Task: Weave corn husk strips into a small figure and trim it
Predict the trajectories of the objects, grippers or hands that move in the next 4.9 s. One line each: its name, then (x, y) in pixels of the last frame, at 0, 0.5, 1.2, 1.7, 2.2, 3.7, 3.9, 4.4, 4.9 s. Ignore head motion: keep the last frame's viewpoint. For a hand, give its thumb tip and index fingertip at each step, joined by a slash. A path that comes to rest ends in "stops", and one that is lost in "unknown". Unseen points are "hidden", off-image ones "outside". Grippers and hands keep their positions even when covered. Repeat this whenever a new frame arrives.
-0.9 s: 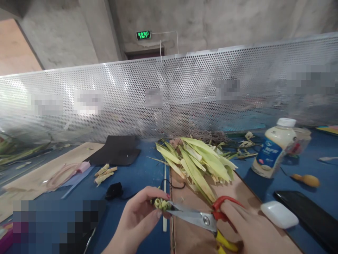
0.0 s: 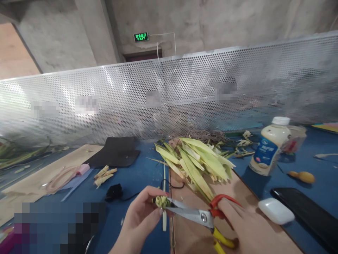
small woven corn husk figure: (162, 202) (160, 202) (157, 195) (159, 200) stops
scissors with red and yellow handles: (205, 217) (206, 216) (210, 204) (205, 216) stops
left hand: (164, 207)/(167, 198) (164, 205)/(166, 198) (158, 196)/(161, 196) (160, 204)/(163, 198) stops
right hand: (229, 225)/(224, 218) (228, 228)/(221, 217) (218, 217)/(219, 214) (225, 225)/(221, 215) (227, 226)/(219, 214) (225, 224)/(221, 216) (225, 225)/(221, 218) (223, 225)/(220, 218) (221, 225)/(219, 219)

